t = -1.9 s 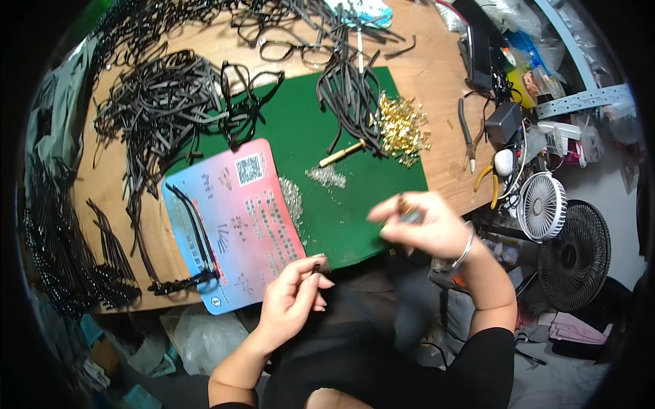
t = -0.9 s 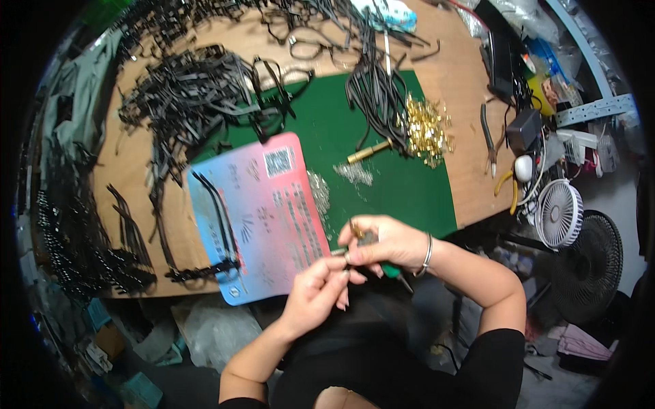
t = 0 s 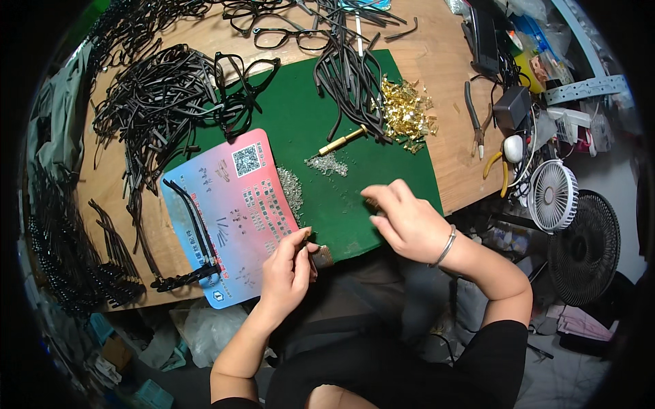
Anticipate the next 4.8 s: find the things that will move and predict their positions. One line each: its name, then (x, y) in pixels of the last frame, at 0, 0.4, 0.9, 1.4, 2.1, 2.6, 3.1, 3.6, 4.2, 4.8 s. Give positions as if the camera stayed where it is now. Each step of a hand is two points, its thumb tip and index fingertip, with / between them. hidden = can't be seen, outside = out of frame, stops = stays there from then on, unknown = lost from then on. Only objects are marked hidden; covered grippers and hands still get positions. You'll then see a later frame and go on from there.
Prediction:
small electric screwdriver with brass tip: (380, 209) (379, 203) (378, 206) (360, 222) (333, 248) (319, 247) (354, 233) (361, 218) (379, 213) (404, 206)
black eyeglass temple arm: (305, 248) (305, 248) (299, 253) (299, 243) (299, 243) (297, 243) (287, 244) (292, 247) (300, 252) (322, 265)
black eyeglass temple arm: hidden hidden hidden hidden hidden hidden hidden hidden (304, 277) (333, 254)
left hand: (303, 250)/(307, 231) (303, 252)/(308, 232) (294, 253)/(299, 236) (299, 245)/(300, 228) (300, 244)/(299, 227) (297, 243)/(297, 225) (287, 240)/(286, 220) (323, 86)/(305, 73) (306, 242)/(305, 210) (333, 260)/(338, 243)
right hand: (377, 220)/(369, 194) (370, 216)/(356, 192) (370, 220)/(352, 196) (326, 258)/(312, 243) (320, 254)/(310, 240) (318, 252)/(308, 242) (354, 248)/(344, 225) (355, 231)/(352, 214) (398, 135)/(400, 136) (374, 226)/(377, 224)

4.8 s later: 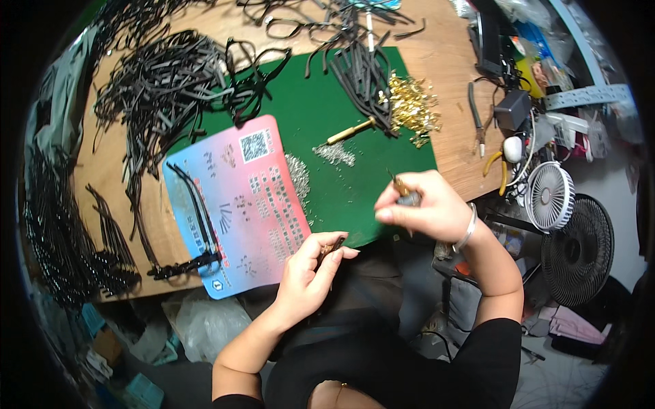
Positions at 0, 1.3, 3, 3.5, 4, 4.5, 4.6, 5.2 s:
small electric screwdriver with brass tip: (408, 197) (364, 217) (312, 232) (316, 231) (332, 208) hidden hidden hidden
black eyeglass temple arm: (325, 256) (312, 256) (292, 240) (291, 236) (267, 266) (260, 292) (285, 285) (289, 271)
black eyeglass temple arm: (337, 244) (325, 243) (296, 231) (298, 227) (275, 265) (277, 259) (282, 260) (228, 245)
black eyeglass frame front: (304, 29) (304, 29) (304, 29) (304, 29) (304, 29) (304, 26) (306, 28) (301, 124)
left hand: (337, 251)/(341, 234) (316, 253)/(324, 232) (293, 236)/(293, 214) (293, 233)/(294, 213) (271, 225)/(278, 211) (283, 251)/(286, 239) (291, 241)/(296, 240) (270, 235)/(267, 232)
right hand: (380, 216)/(382, 215) (354, 232)/(353, 200) (314, 236)/(304, 228) (314, 238)/(306, 223) (327, 221)/(328, 204) (318, 27)/(317, 23) (328, 25)/(325, 18) (358, 123)/(361, 117)

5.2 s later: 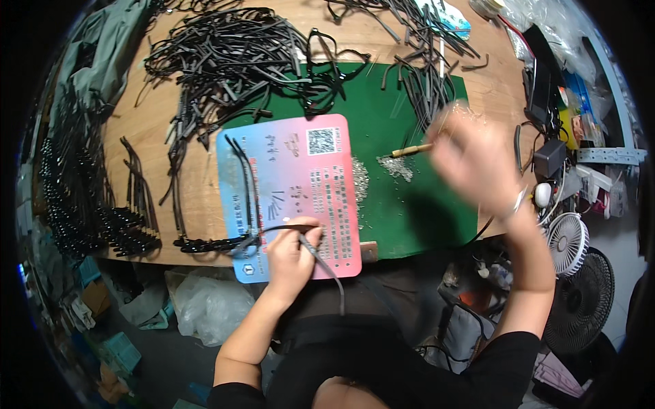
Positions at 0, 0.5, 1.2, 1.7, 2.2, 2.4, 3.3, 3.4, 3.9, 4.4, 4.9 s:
small electric screwdriver with brass tip: hidden (382, 247) (405, 222) (399, 227) hidden hidden (376, 227) (382, 225) (410, 214) (404, 217) (374, 256)
black eyeglass temple arm: (327, 268) (334, 258) (352, 269) (354, 269) (346, 270) (346, 272) (356, 269) (356, 263) (280, 296) (317, 320) (303, 315)
black eyeglass temple arm: (271, 229) (262, 225) (297, 250) (305, 254) (294, 198) (291, 212) (294, 221) (288, 246) (272, 176) (259, 174) (249, 151)
black eyeglass frame front: (374, 138) (349, 262) (338, 275) (338, 276) (324, 279) (326, 280) (333, 276) (333, 265) (321, 228) (311, 218) (304, 214)
left hand: (317, 229)/(315, 226) (315, 218)/(311, 211) (326, 234)/(337, 222) (319, 234)/(339, 222) (330, 225)/(336, 222) (326, 226)/(335, 222) (334, 228)/(339, 219) (320, 222)/(331, 210) (308, 233)/(315, 206) (333, 275)/(334, 269) (332, 265)/(328, 262)
right hand: (435, 146)/(439, 141) (365, 257)/(373, 228) (393, 235)/(385, 209) (392, 242)/(376, 214) (371, 252)/(353, 234) (369, 253)/(352, 234) (366, 244)/(362, 224) (375, 244)/(374, 220) (398, 228)/(391, 204) (396, 229)/(382, 205) (366, 273)/(353, 261)

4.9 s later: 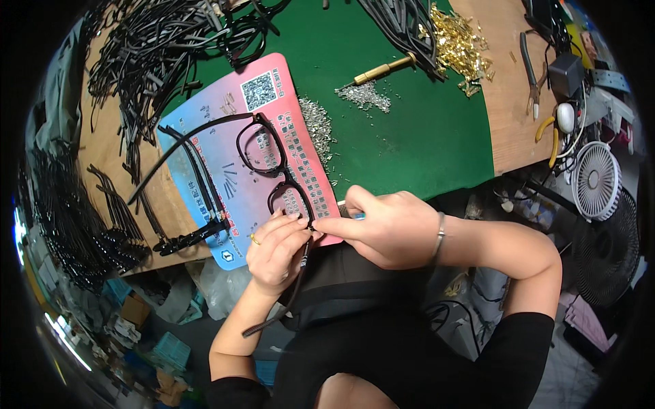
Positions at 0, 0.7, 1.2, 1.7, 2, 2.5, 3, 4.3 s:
small electric screwdriver with brass tip: (358, 216) (355, 220) (345, 214) (356, 200) (370, 197) (377, 192) (367, 191) (431, 180)
black eyeglass temple arm: (291, 299) (290, 293) (295, 296) (220, 185) (209, 175) (196, 163) hidden (209, 161)
black eyeglass temple arm: (184, 138) (190, 139) (203, 137) (189, 97) (188, 130) (191, 168) hidden (202, 165)
black eyeglass frame front: (280, 178) (285, 176) (288, 177) (268, 180) (251, 319) (199, 229) (195, 238) (195, 238)
left hand: (315, 234)/(306, 233) (315, 233)/(306, 234) (318, 232)/(308, 235) (323, 227)/(305, 227) (272, 327)/(241, 303) (222, 210)/(207, 203) (130, 185)/(127, 188) (349, 239)/(350, 199)
right hand: (352, 239)/(332, 227) (350, 238)/(330, 228) (346, 232)/(330, 218) (357, 219)/(341, 188) (366, 212)/(351, 186) (371, 205)/(361, 184) (361, 204)/(354, 182) (405, 206)/(407, 197)

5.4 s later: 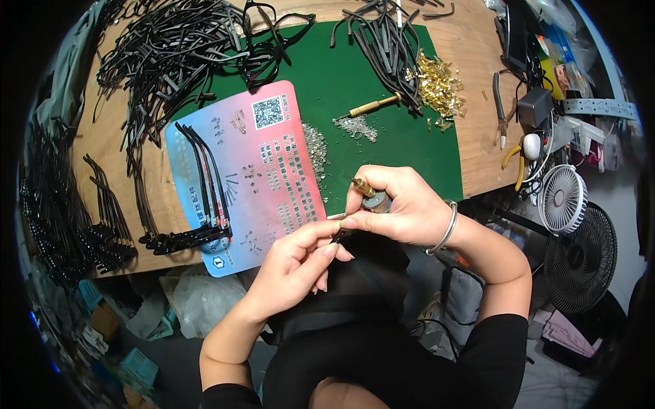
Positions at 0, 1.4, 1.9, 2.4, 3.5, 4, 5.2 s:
small electric screwdriver with brass tip: (375, 199) (394, 182) (398, 179) hidden hidden (372, 190) (411, 167)
black eyeglass temple arm: (337, 238) (319, 217) (315, 221) (313, 210) (315, 207) hidden (330, 244)
left hand: (333, 244)/(344, 224) (313, 216)/(317, 195) (309, 218)/(314, 199) (312, 213)/(313, 195) (308, 207)/(310, 185) (374, 73)/(378, 64) (342, 235)/(349, 219)
right hand: (350, 221)/(356, 205) (383, 197)/(372, 167) (384, 196)/(371, 165) (347, 233)/(332, 212) (347, 232)/(340, 210) (371, 202)/(370, 182) (392, 170)/(392, 164)

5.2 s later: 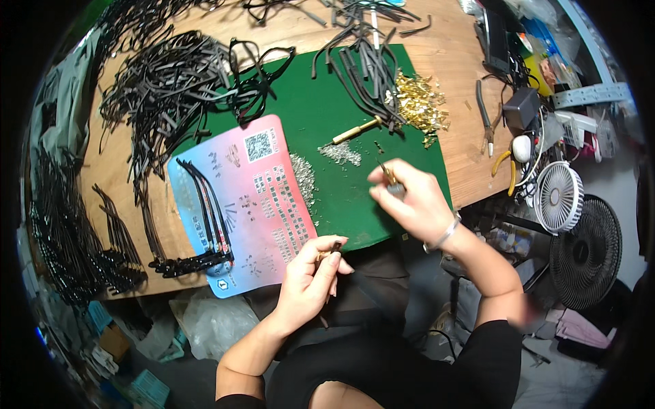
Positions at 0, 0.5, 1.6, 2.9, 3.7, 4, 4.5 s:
small electric screwdriver with brass tip: (395, 186) (372, 232) (382, 189) hidden (317, 230) (325, 222) (337, 209)
black eyeglass temple arm: (323, 264) (321, 266) (299, 245) (296, 238) (295, 236) (292, 232) (275, 263)
black eyeglass temple arm: (331, 278) (338, 252) (309, 235) (302, 226) (300, 229) (299, 222) (285, 272)
left hand: (334, 255)/(340, 240) (337, 256)/(344, 238) (304, 240)/(307, 219) (298, 235)/(299, 215) (296, 237)/(297, 211) (294, 233)/(297, 208) (278, 223)/(280, 211)
right hand: (377, 191)/(377, 185) (338, 233)/(341, 225) (376, 206)/(372, 174) (329, 246)/(314, 228) (316, 235)/(306, 225) (318, 238)/(309, 220) (332, 221)/(332, 202)

